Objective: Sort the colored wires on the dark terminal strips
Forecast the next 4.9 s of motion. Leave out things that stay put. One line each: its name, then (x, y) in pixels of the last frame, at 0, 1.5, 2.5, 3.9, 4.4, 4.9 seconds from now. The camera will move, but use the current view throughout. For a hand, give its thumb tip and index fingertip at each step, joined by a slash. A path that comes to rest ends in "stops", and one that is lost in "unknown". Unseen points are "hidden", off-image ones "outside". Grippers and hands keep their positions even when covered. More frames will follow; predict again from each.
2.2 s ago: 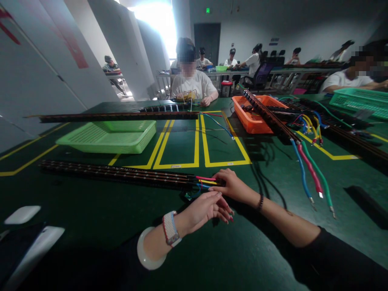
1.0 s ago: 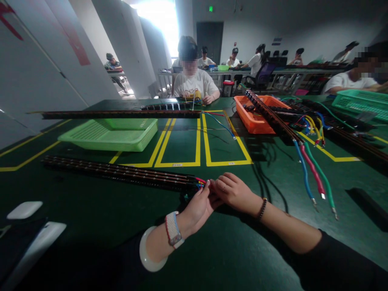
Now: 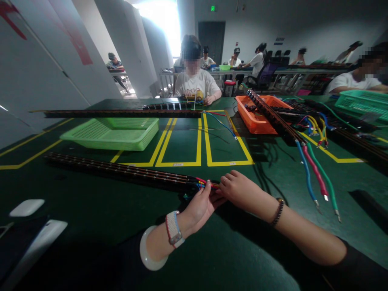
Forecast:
left hand: (212, 182)/(217, 187) (215, 183)/(225, 190) (217, 186)/(223, 187) (215, 184)/(221, 186) (229, 197)/(227, 208) (229, 197)/(228, 208)
right hand: (220, 191)/(225, 192) (219, 165)/(222, 172) (223, 185)/(230, 190) (224, 190)/(230, 193) (221, 189)/(230, 188) (218, 188)/(217, 171)

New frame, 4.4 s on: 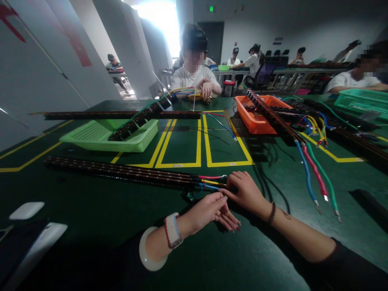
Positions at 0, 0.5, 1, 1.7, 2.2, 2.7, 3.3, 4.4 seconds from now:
left hand: (229, 198)/(227, 209) (228, 198)/(228, 209) (222, 190)/(232, 205) (213, 184)/(219, 188) (212, 182)/(221, 189) (212, 181)/(227, 189) (216, 183)/(231, 194) (215, 185)/(225, 190)
right hand: (221, 190)/(230, 189) (217, 188)/(217, 172) (212, 187)/(215, 185) (218, 191)/(213, 189) (217, 192)/(224, 188) (221, 184)/(230, 190) (222, 169)/(222, 176) (225, 186)/(233, 194)

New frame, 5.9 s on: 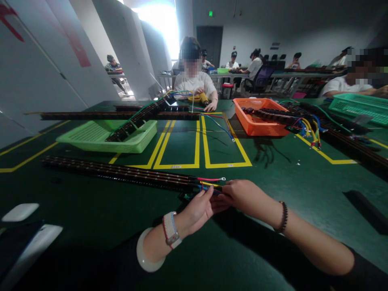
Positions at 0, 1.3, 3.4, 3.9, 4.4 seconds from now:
long dark terminal strip with colored wires: (130, 175) (127, 174) hidden (335, 63) (284, 82)
left hand: (215, 188)/(220, 189) (232, 222)/(225, 243) (236, 215)/(228, 236) (235, 214)/(226, 235) (234, 215)/(226, 234)
right hand: (222, 195)/(228, 198) (188, 189)/(191, 180) unknown

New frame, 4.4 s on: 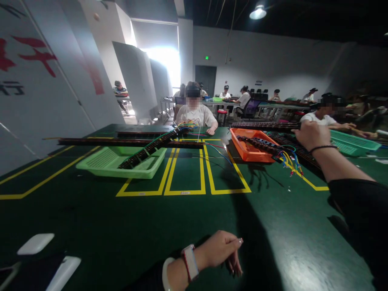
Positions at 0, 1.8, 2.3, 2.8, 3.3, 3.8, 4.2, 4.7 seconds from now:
long dark terminal strip with colored wires: (270, 126) (253, 143) stops
dark terminal strip with green wire and white zip tie: (150, 149) (150, 149) (148, 149) (149, 144) (159, 208) (149, 219) (154, 218) (157, 220)
right hand: (291, 128)/(307, 126) (169, 142)/(165, 127) (167, 143)/(165, 135) (176, 149)/(178, 140) (185, 213)/(189, 199) (174, 225)/(178, 208) (216, 206)/(212, 194) (218, 206)/(216, 206)

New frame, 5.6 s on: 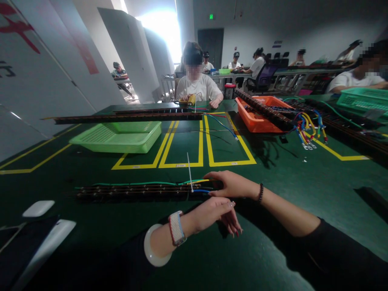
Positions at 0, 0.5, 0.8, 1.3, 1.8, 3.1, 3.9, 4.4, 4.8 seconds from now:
left hand: (235, 203)/(238, 223) (215, 182)/(228, 185) (210, 182)/(222, 181) (209, 181)/(223, 182) (212, 181)/(227, 186) (210, 181)/(222, 180) (209, 182)/(214, 184) stops
right hand: (210, 195)/(204, 180) (212, 185)/(209, 181) (213, 187)/(209, 182) (210, 179)/(206, 177) (216, 186)/(220, 190) (215, 195)/(211, 186) (213, 191)/(208, 187) (209, 183)/(211, 186) (211, 187)/(205, 182)

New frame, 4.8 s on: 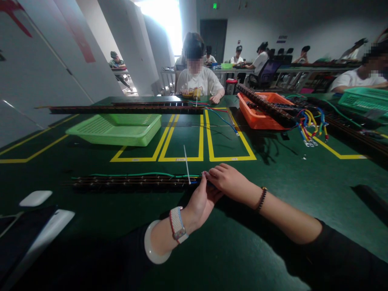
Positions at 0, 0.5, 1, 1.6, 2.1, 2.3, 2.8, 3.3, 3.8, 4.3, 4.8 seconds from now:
right hand: (211, 181)/(205, 176) (209, 185)/(213, 183) (213, 184)/(212, 183) (218, 194)/(222, 189) (223, 173)/(226, 174) (220, 168)/(221, 169) (220, 171)/(222, 170) (222, 182)/(225, 184) (222, 170)/(226, 172) (223, 179)/(224, 183) (221, 168)/(224, 170)

